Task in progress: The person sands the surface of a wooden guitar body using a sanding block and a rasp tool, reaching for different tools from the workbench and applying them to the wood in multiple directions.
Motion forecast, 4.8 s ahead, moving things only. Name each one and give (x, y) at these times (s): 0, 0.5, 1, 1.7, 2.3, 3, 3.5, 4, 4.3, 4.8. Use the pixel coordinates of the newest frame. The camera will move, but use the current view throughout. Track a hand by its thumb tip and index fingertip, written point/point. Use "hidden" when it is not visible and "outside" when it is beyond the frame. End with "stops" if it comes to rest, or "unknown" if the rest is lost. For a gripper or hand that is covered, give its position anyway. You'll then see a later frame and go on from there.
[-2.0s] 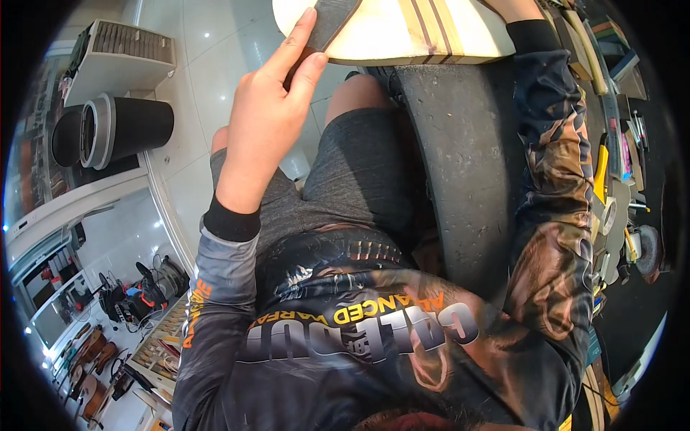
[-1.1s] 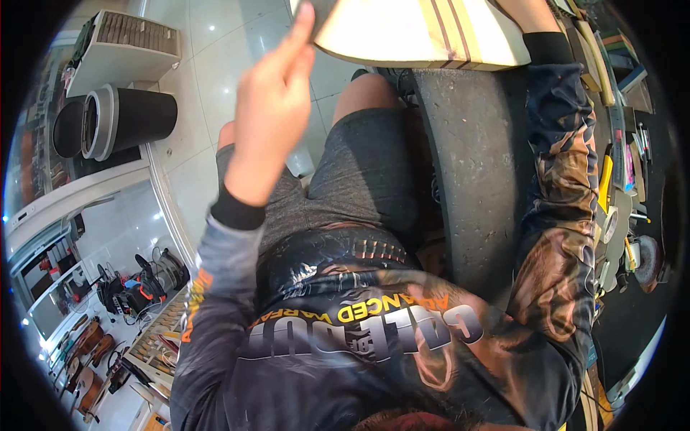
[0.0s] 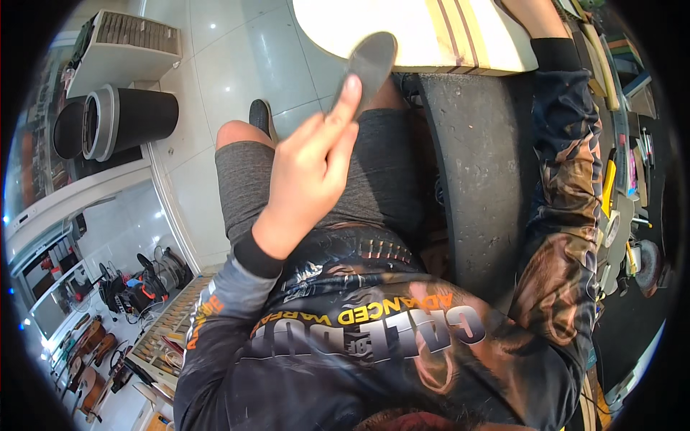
dark oval sanding paddle: (368, 69) outside (317, 34) outside outside (320, 6) (313, 21) (316, 15) (314, 25) (343, 34)
pale wooden guitar with brown center stripes: (437, 30) (426, 13) outside outside outside outside outside outside outside outside
left hand: (344, 108)/(351, 59) (308, 59)/(312, 12) (304, 89)/(302, 42) (286, 33)/outside (313, 40)/outside (303, 44)/(298, 4) (299, 57)/(293, 17) (300, 47)/(295, 13) (302, 56)/(294, 14) (335, 75)/(328, 30)

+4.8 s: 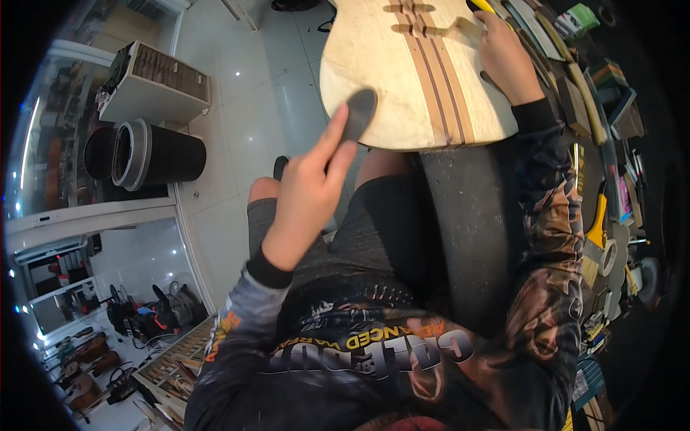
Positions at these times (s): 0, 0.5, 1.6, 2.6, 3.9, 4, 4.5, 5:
dark oval sanding paddle: (357, 116) (364, 120) (297, 125) (354, 120) (400, 115) (397, 109) (373, 126) (325, 71)
pale wooden guitar with brown center stripes: (416, 65) (416, 80) (407, 61) (407, 66) (404, 79) (398, 77) (400, 64) (420, 61)
left hand: (352, 152)/(345, 112) (359, 149)/(344, 111) (296, 153)/(299, 115) (345, 176)/(345, 130) (388, 174)/(394, 125) (392, 164)/(393, 117) (364, 186)/(341, 128) (350, 126)/(311, 85)
right hand: (485, 30)/(478, 12) (477, 31)/(480, 20) (478, 43)/(476, 28) (411, 50)/(412, 17) (422, 46)/(416, 27) (415, 46)/(409, 28) (399, 71)/(388, 38) (495, 54)/(487, 30)

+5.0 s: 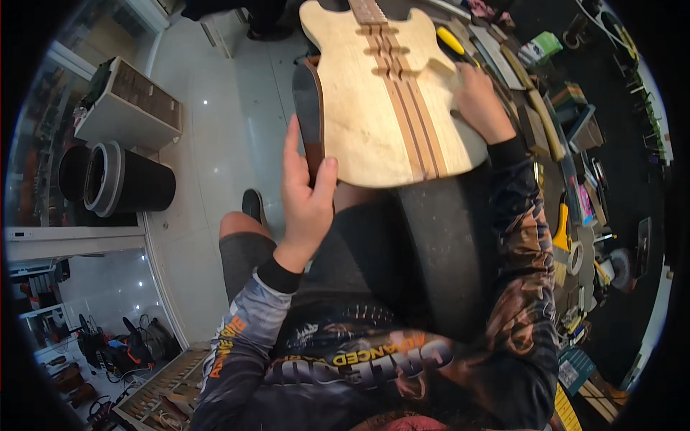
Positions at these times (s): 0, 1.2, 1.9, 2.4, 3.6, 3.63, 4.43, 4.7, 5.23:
dark oval sanding paddle: (308, 108) (390, 198) (400, 199) (401, 188) (351, 149) (344, 144) (323, 123) (377, 182) (360, 166)
pale wooden guitar with brown center stripes: (395, 99) (406, 132) (406, 132) (406, 132) (406, 132) (406, 132) (395, 124) (394, 128) (391, 128)
left hand: (330, 161)/(294, 120) (374, 246)/(376, 206) (383, 246)/(388, 207) (384, 233)/(389, 194) (345, 194)/(341, 160) (342, 193)/(338, 159) (309, 160)/(309, 136) (351, 214)/(353, 190) (332, 200)/(330, 174)
right hand: (462, 88)/(457, 65) (400, 242)/(403, 193) (414, 244)/(414, 194) (421, 226)/(418, 178) (374, 184)/(365, 138) (371, 182)/(362, 137) (395, 77)/(390, 53) (396, 83)/(394, 63) (394, 82)/(395, 65)

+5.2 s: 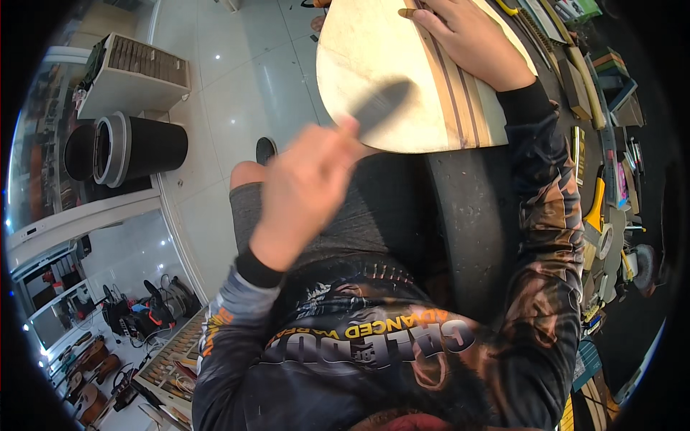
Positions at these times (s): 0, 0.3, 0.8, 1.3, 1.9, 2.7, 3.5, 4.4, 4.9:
dark oval sanding paddle: (381, 107) (371, 97) (357, 87) (324, 78) (226, 129) (282, 156) (288, 152) (362, 134) (335, 41)
pale wooden guitar with brown center stripes: (418, 65) (418, 65) (419, 66) (418, 67) (418, 61) (429, 42) (429, 42) (423, 53) (420, 50)
left hand: (347, 146)/(345, 116) (351, 145)/(347, 120) (338, 133)/(334, 111) (320, 115)/(307, 82) (214, 117)/(234, 112) (270, 142)/(288, 144) (278, 140)/(292, 142) (334, 147)/(338, 112) (316, 76)/(315, 47)
right hand: (421, 14)/outside (421, 17)/(422, 1) (425, 12)/outside (419, 15)/outside (426, 14)/outside (369, 181)/(356, 117) (329, 160)/(337, 134) (429, 34)/(434, 5) (425, 33)/(427, 2)

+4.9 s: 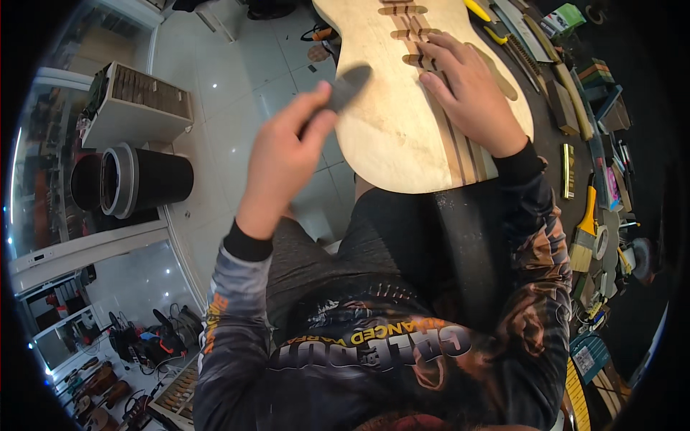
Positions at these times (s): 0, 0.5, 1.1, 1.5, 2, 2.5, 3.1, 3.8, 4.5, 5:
dark oval sanding paddle: (345, 89) (522, 212) hidden hidden hidden hidden hidden hidden (506, 209) (506, 209)
lattice saw rasp with red handle: hidden hidden (221, 398) (221, 398) (233, 402) (234, 400) (161, 324) (181, 200) (415, 191) (411, 172)
left hand: (330, 124)/(327, 96) (481, 214)/(502, 186) (314, 209)/(313, 195) (218, 250)/(223, 246) (256, 295)/(259, 293) (258, 305)/(249, 301) (235, 350)/(223, 362) (217, 242)/(224, 212) (381, 248)/(381, 201) (383, 236)/(378, 190)
right hand: (424, 76)/(424, 45) (374, 346)/(361, 337) (210, 292)/(193, 294) (239, 376)/(239, 373) (217, 386)/(215, 390) (208, 380)/(205, 383) (144, 281)/(131, 271) (290, 271)/(283, 259) (460, 115)/(459, 107) (445, 91)/(443, 84)

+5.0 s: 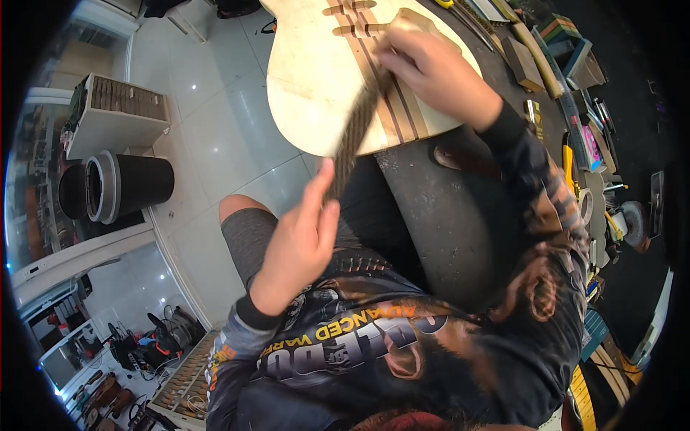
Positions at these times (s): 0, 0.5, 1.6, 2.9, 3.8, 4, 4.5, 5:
pale wooden guitar with brown center stripes: (356, 65) (356, 65) (373, 72) (384, 81) stops
lattice saw rasp with red handle: (353, 138) (359, 140) (274, 95) (368, 165) (352, 203) (322, 195) (275, 138) (274, 118)
left hand: (333, 206)/(324, 161) (335, 210)/(328, 163) (320, 148)/(288, 125) (336, 233)/(337, 184) (324, 263)/(318, 217) (286, 261)/(281, 227) (218, 163)/(216, 169) (228, 105)/(224, 117)
right hand: (384, 56)/(384, 51) (387, 60)/(392, 57) outside (407, 93)/(406, 88) (393, 121)/(394, 118) (368, 115)/(371, 112) (358, 113)/(360, 102) (369, 128)/(372, 112)

